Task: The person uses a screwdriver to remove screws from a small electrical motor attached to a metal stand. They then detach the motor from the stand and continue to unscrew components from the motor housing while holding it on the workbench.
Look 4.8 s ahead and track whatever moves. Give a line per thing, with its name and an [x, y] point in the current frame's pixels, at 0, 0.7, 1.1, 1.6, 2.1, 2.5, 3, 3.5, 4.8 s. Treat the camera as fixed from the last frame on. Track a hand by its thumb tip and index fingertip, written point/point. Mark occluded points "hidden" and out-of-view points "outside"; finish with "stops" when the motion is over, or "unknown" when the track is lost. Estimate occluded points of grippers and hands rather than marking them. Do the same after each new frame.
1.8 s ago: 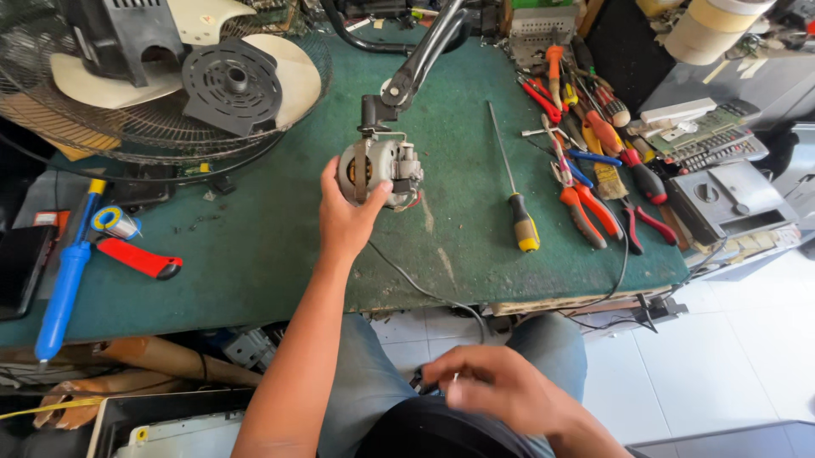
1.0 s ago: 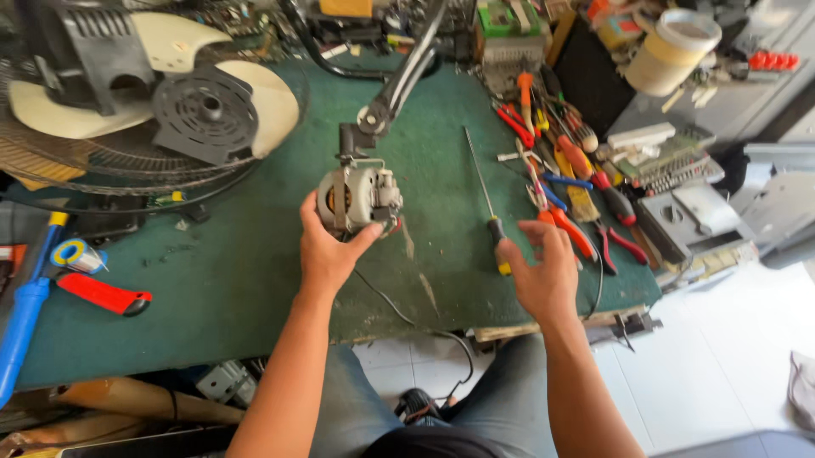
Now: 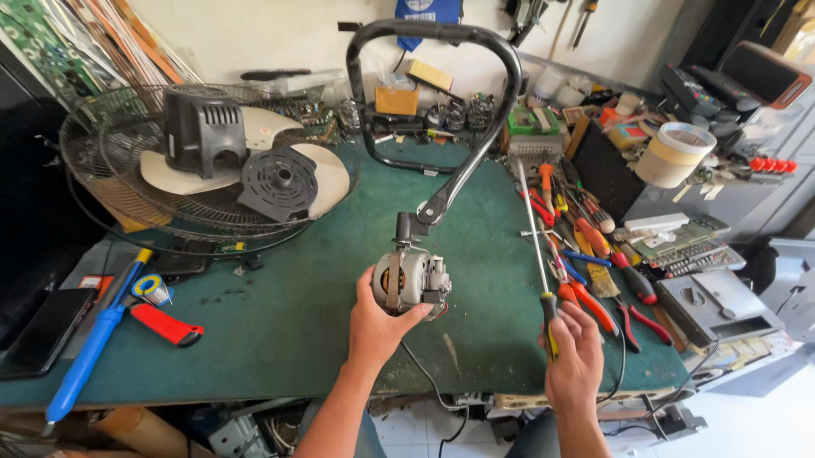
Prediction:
grey fan motor on black metal stand: [409, 281] [413, 280] [413, 280] [413, 280] [413, 280] [413, 280] [429, 285] [432, 282] [436, 277]
long screwdriver with black and yellow handle: [541, 274] [484, 423] [471, 408] [469, 410] [470, 404] stops
left hand: [424, 308]/[376, 269] [455, 338]/[451, 334] [463, 333]/[456, 313] [462, 333]/[458, 313] [464, 335]/[458, 311] [448, 304]/[444, 290] [429, 270]/[442, 253] [448, 299]/[442, 266] [445, 296]/[431, 284]
right hand: [556, 323]/[560, 309] outside outside/[470, 447] outside/[468, 449] unknown

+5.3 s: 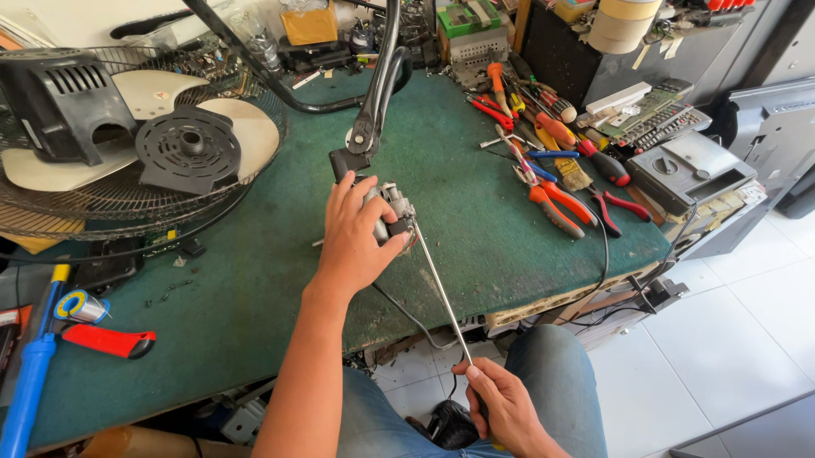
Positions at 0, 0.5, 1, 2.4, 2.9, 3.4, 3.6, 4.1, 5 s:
grey fan motor on black metal stand: [387, 216] [385, 215] [385, 215] [384, 215] [385, 215] [385, 218] [387, 217] [386, 220] [362, 226]
long screwdriver with black and yellow handle: [458, 333] [457, 334] [461, 331] [461, 336] [462, 338] [460, 330] [459, 332] [468, 348] [566, 414]
left hand: [404, 236]/[385, 226] [403, 237]/[385, 227] [402, 237]/[384, 226] [404, 237]/[384, 227] [404, 237]/[385, 226] [405, 244]/[388, 231] [405, 244]/[388, 232] [407, 245]/[389, 236] [456, 235]/[462, 242]
right hand: [470, 367]/[452, 374] [467, 368]/[450, 375] [472, 366]/[454, 367] [477, 383]/[454, 365] [469, 357]/[458, 367] [460, 345]/[463, 351] [463, 338]/[451, 346] [467, 344]/[461, 356] [574, 379]/[557, 390]

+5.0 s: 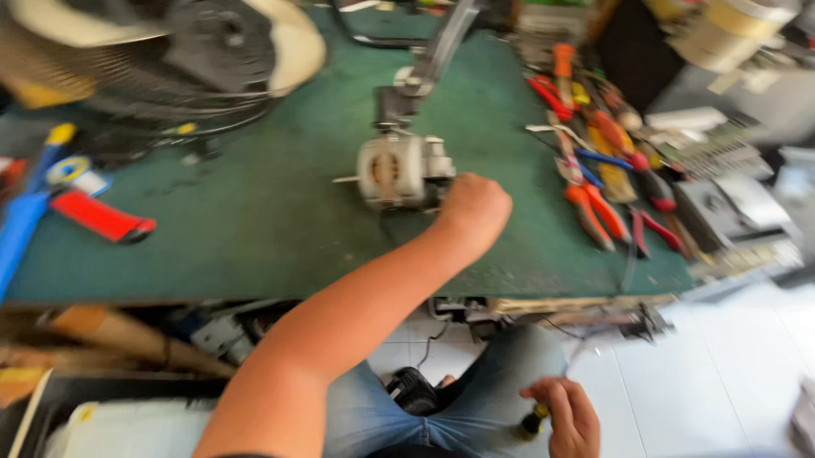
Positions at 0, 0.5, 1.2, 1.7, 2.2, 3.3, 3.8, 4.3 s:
grey fan motor on black metal stand: [400, 173] [400, 173] [400, 173] [396, 170] [390, 184] [361, 219] [346, 202] [354, 206]
long screwdriver with black and yellow handle: [537, 413] [543, 408] [543, 200] [520, 171] [506, 191] [523, 193] [526, 210] [554, 279]
left hand: [482, 214]/[486, 223] [442, 236]/[449, 237] [299, 198]/[282, 172] [407, 211]/[361, 128] [400, 207]/[356, 141] [353, 265]/[354, 171] [330, 239]/[330, 155] [348, 225]/[346, 157]
right hand: [556, 384]/[536, 389] [523, 418]/[533, 391] [539, 258]/[562, 222] [521, 223]/[537, 190] [502, 229]/[516, 195] [528, 237]/[542, 206] [534, 260]/[547, 232] [575, 336]/[580, 306]

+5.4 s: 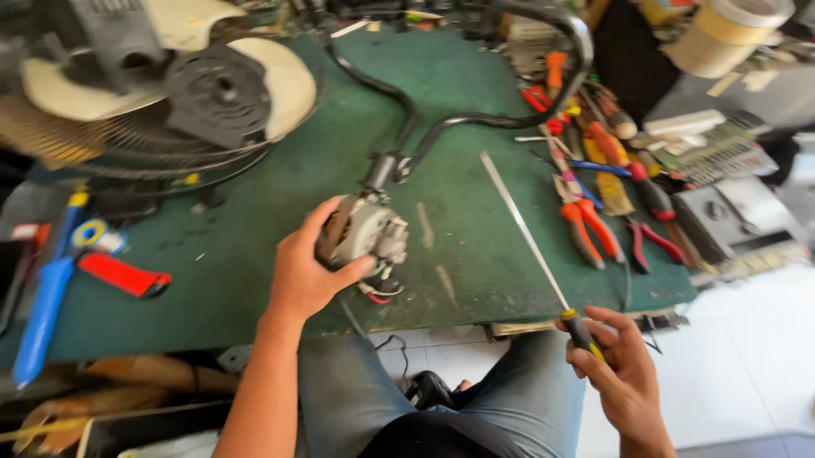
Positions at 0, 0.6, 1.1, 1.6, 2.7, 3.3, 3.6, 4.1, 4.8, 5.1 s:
grey fan motor on black metal stand: [363, 235] [373, 218] [372, 214] [374, 220] [373, 212] stops
long screwdriver with black and yellow handle: [554, 285] [548, 286] [574, 315] [563, 262] [546, 215] [551, 216] [546, 216] [520, 207] [534, 199] [534, 198]
left hand: [367, 261]/[340, 202] [368, 236]/[346, 182] [359, 159]/[367, 166] [362, 172]/[371, 173] [358, 170]/[366, 170] [361, 174]/[370, 175] [360, 174]/[370, 175] [359, 176]/[370, 175] [360, 171]/[371, 173] [358, 167]/[366, 170]
right hand: [577, 353]/[586, 314] [585, 364]/[591, 330] [612, 386]/[622, 356] [613, 306]/[616, 280] [616, 252]/[601, 221] [584, 249]/[576, 218] [557, 238]/[558, 222] [531, 222]/[554, 225] [498, 205]/[518, 197] [479, 197]/[502, 200]

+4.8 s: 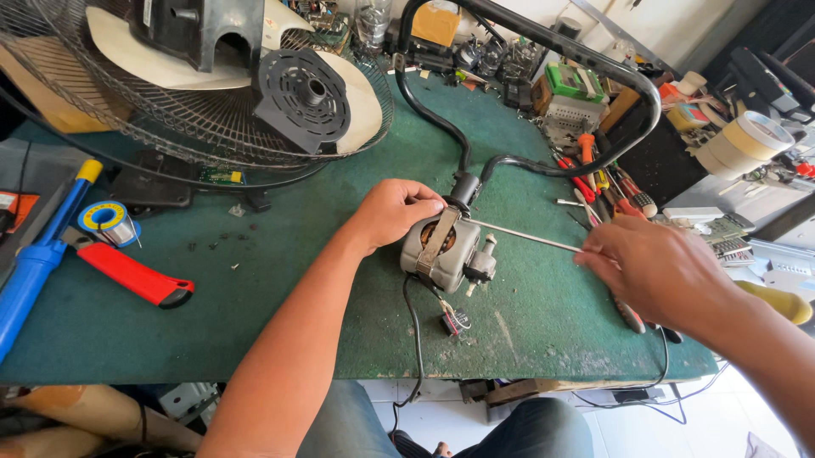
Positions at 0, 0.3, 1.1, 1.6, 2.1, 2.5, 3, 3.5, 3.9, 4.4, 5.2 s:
grey fan motor on black metal stand: [443, 251] [444, 249] [451, 253] [451, 253] [451, 253] [451, 253] [457, 251] [412, 238] [419, 243] stops
long screwdriver with black and yellow handle: [618, 260] [622, 258] [657, 282] [638, 402] outside [561, 433] [555, 419] [543, 419] [543, 404] [517, 384] [521, 369]
small silver bolt: hidden hidden [466, 205] hidden hidden hidden [232, 267] stops
left hand: [439, 205]/[444, 209] [438, 201]/[441, 206] [455, 207]/[466, 204] [450, 211]/[449, 219] [281, 243]/[302, 238] [288, 253]/[274, 230] [466, 275]/[420, 228] [398, 244]/[383, 222] [410, 248]/[390, 219] [415, 249]/[389, 219] [417, 253]/[391, 219]
right hand: [581, 260]/[596, 256] [566, 250]/[581, 256] [569, 265]/[579, 264] [621, 387]/[619, 389] outside outside/[565, 456] outside outside outside/[582, 440] [557, 434]/[563, 413] [566, 420]/[574, 401]

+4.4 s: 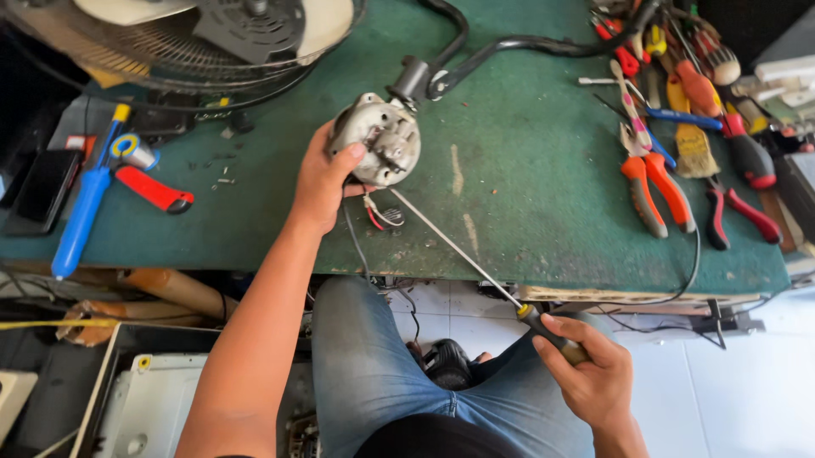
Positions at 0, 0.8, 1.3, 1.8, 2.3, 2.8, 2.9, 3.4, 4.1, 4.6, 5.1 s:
long screwdriver with black and yellow handle: [502, 290] [515, 277] [518, 282] [520, 287] [521, 286] [520, 287] [521, 286] [519, 286] [553, 277] stops
left hand: [359, 149]/[350, 124] [355, 151]/[349, 123] [353, 150]/[348, 120] [355, 153]/[353, 124] [353, 153]/[350, 123] [354, 153]/[350, 122] [355, 154]/[350, 122] [356, 153]/[351, 122] [380, 172]/[356, 131] [390, 175]/[359, 138] [392, 163]/[357, 131]
right hand: [541, 341]/[550, 321] [559, 330]/[568, 310] [561, 339]/[570, 317] [560, 343]/[568, 326] [556, 340]/[565, 321] [558, 342]/[567, 323] [558, 342]/[567, 323] [556, 341]/[565, 323] [624, 317]/[598, 303] [591, 305]/[593, 289] [615, 308]/[589, 282]

